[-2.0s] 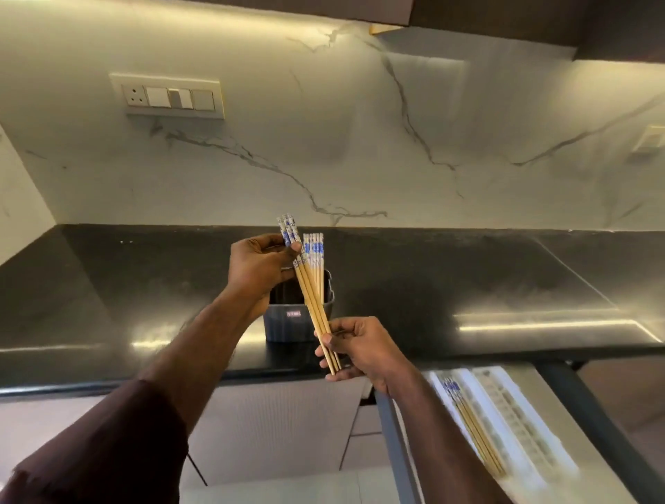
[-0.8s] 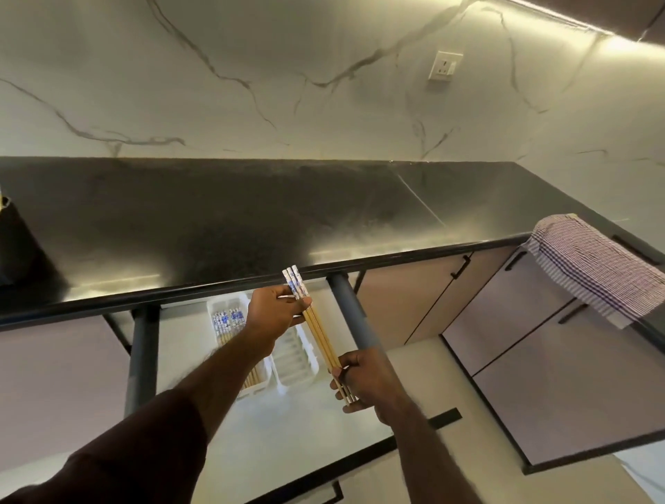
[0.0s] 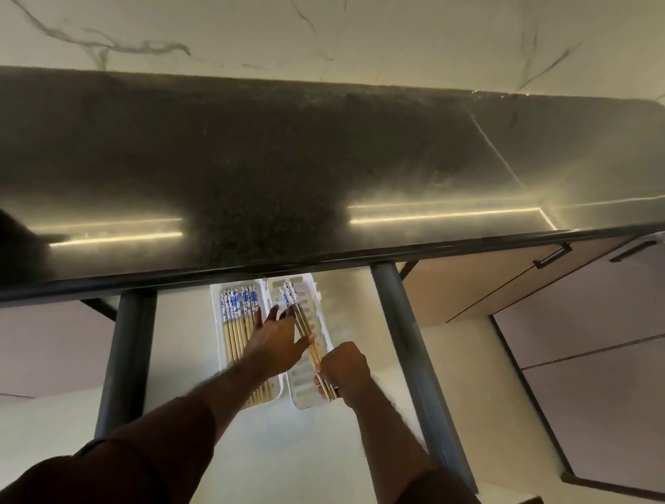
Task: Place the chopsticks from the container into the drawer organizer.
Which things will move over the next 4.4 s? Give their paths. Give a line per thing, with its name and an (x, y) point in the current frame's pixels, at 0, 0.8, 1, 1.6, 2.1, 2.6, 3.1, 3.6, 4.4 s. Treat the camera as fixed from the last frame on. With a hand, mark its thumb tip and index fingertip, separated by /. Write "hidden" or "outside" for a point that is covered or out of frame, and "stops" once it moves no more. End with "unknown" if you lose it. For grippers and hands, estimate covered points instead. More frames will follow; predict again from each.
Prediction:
bunch of wooden chopsticks with blue-white tops: (308, 339) (288, 340) (288, 342) (282, 392) stops
left hand: (313, 331)/(299, 305) (304, 357)/(295, 341) (305, 356)/(297, 344) (328, 353)/(318, 336) (143, 396)/(95, 287) unknown
right hand: (316, 364)/(322, 365) (304, 358)/(309, 361) (302, 357)/(307, 359) (355, 355)/(354, 340) (233, 410)/(228, 365) unknown

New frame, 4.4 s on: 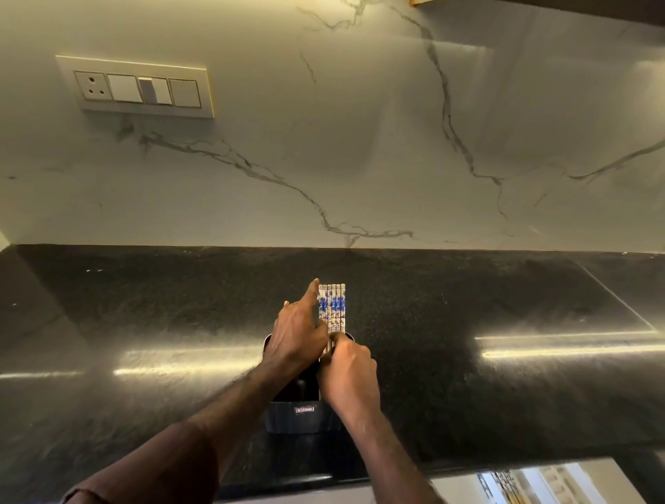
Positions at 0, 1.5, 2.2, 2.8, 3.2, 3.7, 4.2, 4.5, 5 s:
bunch of wooden chopsticks with blue-white tops: (327, 330) (294, 302) (280, 372) outside outside outside outside outside outside
left hand: (323, 319)/(312, 275) (291, 259)/(264, 204) (276, 328)/(261, 271) outside outside outside outside outside outside/(589, 498)
right hand: (327, 348)/(325, 340) (294, 348)/(292, 346) (280, 452)/(276, 438) outside outside outside outside outside outside

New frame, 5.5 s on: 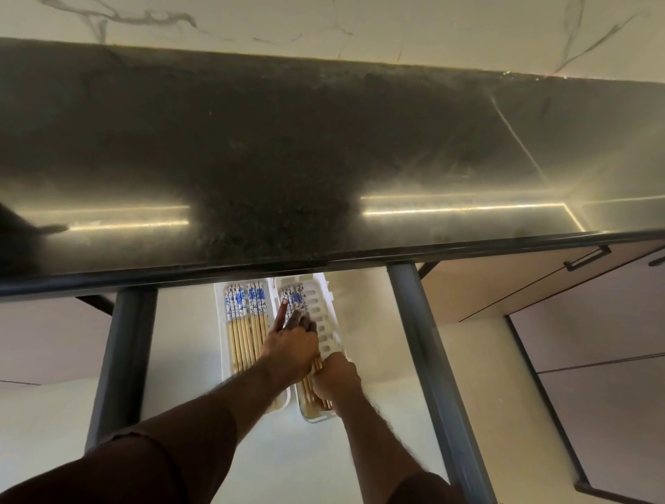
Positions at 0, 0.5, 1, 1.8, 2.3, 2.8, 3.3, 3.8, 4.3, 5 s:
bunch of wooden chopsticks with blue-white tops: (306, 343) (305, 343) (308, 357) stops
right hand: (314, 367)/(325, 366) (312, 363)/(317, 356) (318, 358)/(337, 345) unknown

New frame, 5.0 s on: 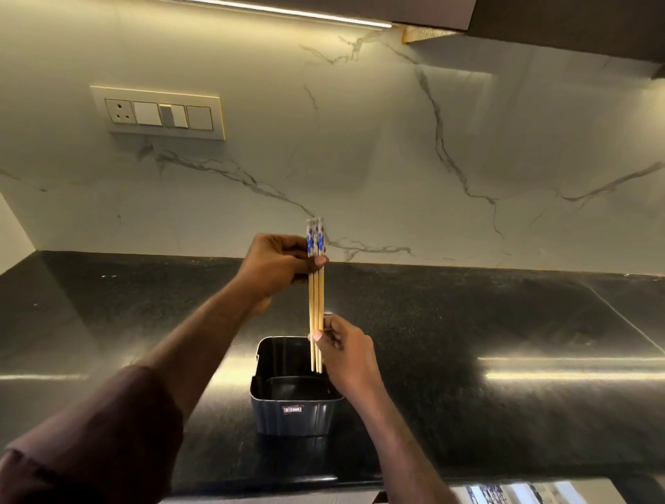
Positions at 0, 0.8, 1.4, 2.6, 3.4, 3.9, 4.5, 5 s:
bunch of wooden chopsticks with blue-white tops: (317, 294) (273, 321) outside outside outside outside outside outside
left hand: (322, 263)/(322, 250) (271, 278)/(276, 251) outside outside outside outside outside outside
right hand: (313, 331)/(310, 325) (274, 426)/(258, 418) outside outside outside outside outside outside

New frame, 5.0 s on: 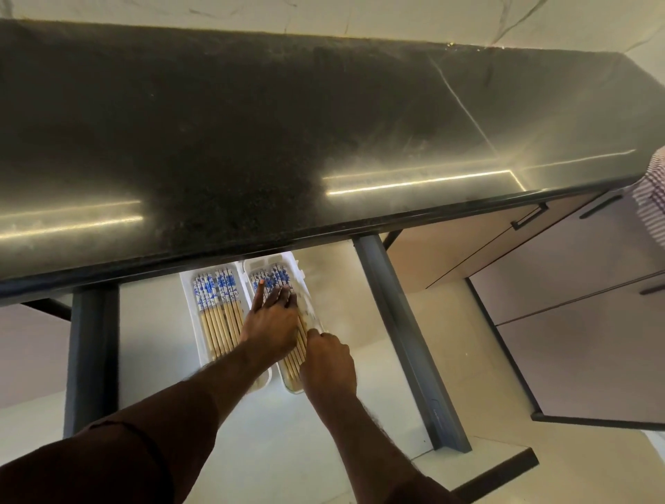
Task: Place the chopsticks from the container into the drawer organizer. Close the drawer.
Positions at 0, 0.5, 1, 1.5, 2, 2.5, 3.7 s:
bunch of wooden chopsticks with blue-white tops: (296, 329) (301, 351) (301, 351) (301, 351) (301, 351) (301, 351) hidden
kitchen drawer with black handle: (260, 387) (260, 387) (260, 387) (260, 387) (270, 397) (261, 342) (252, 272)
left hand: (299, 317)/(296, 286) (301, 353)/(285, 303) outside/(257, 503) outside outside outside (155, 299)/(96, 262)
right hand: (291, 346)/(308, 328) (295, 386)/(319, 346) outside outside outside outside/(297, 487) (253, 292)/(254, 280)

